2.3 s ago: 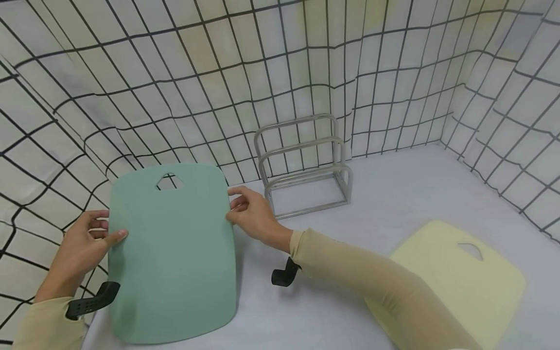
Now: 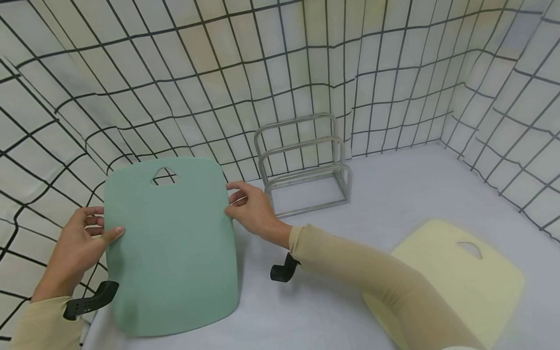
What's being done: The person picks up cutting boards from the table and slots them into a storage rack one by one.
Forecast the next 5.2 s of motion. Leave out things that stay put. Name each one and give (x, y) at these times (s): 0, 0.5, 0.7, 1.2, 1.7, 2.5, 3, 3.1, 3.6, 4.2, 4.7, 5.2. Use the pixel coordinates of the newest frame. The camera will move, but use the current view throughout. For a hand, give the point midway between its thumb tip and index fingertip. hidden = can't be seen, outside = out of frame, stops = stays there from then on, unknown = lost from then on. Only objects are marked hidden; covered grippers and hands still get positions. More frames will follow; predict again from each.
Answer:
green cutting board: (171, 244) (171, 243) (171, 243) (171, 241) (171, 240) (170, 237) (168, 234) (168, 233) (167, 232) stops
right hand: (217, 198) (218, 197) (218, 196) (219, 195) (218, 194) (217, 192) (215, 188) (215, 188) stops

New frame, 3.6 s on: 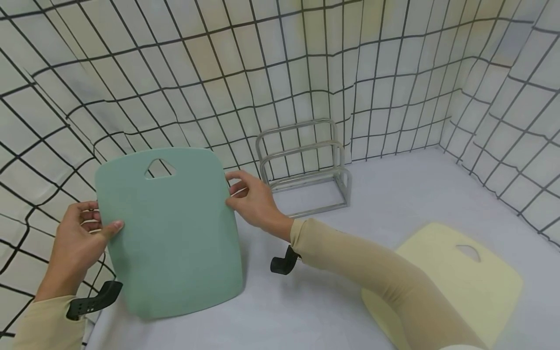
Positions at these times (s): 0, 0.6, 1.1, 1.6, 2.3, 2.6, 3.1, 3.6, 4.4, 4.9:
green cutting board: (171, 233) (171, 231) (171, 231) (171, 230) (171, 228) (171, 226) (171, 224) (170, 222) stops
right hand: (217, 189) (219, 187) (219, 187) (219, 186) (219, 184) (218, 181) (216, 179) stops

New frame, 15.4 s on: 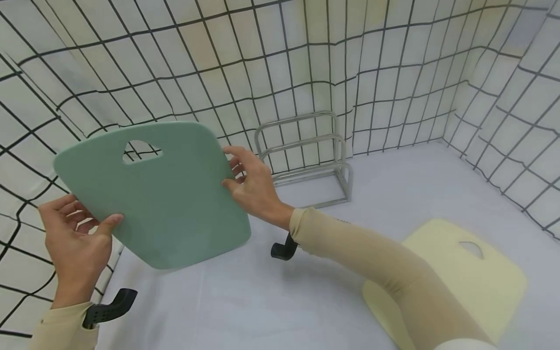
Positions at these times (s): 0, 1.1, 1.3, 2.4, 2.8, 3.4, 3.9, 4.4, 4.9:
green cutting board: (162, 197) (164, 190) (164, 190) (166, 185) (166, 183) (168, 182) (170, 181) (173, 181) (175, 180)
left hand: (90, 203) (94, 197) (96, 196) (98, 192) (99, 190) (102, 189) (105, 188) (109, 187) (111, 186)
right hand: (214, 167) (216, 162) (217, 161) (218, 157) (218, 155) (219, 154) (221, 153) stops

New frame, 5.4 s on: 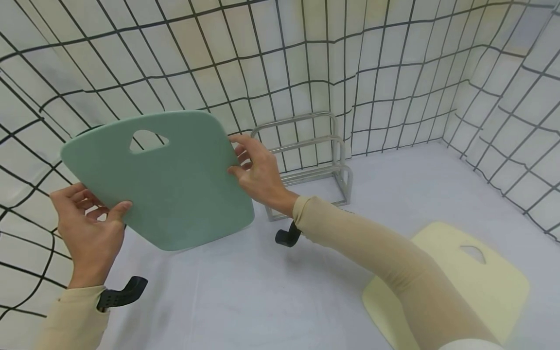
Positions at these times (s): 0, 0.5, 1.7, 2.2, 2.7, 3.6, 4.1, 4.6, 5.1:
green cutting board: (167, 183) (167, 181) (167, 175) (168, 171) (168, 166) (170, 162) (171, 159) (171, 157) (173, 154)
left hand: (101, 190) (100, 189) (100, 180) (101, 176) (101, 171) (105, 166) (106, 163) (106, 161) (108, 159)
right hand: (220, 154) (220, 153) (220, 147) (221, 144) (221, 140) (223, 136) (223, 134) (223, 133) (225, 130)

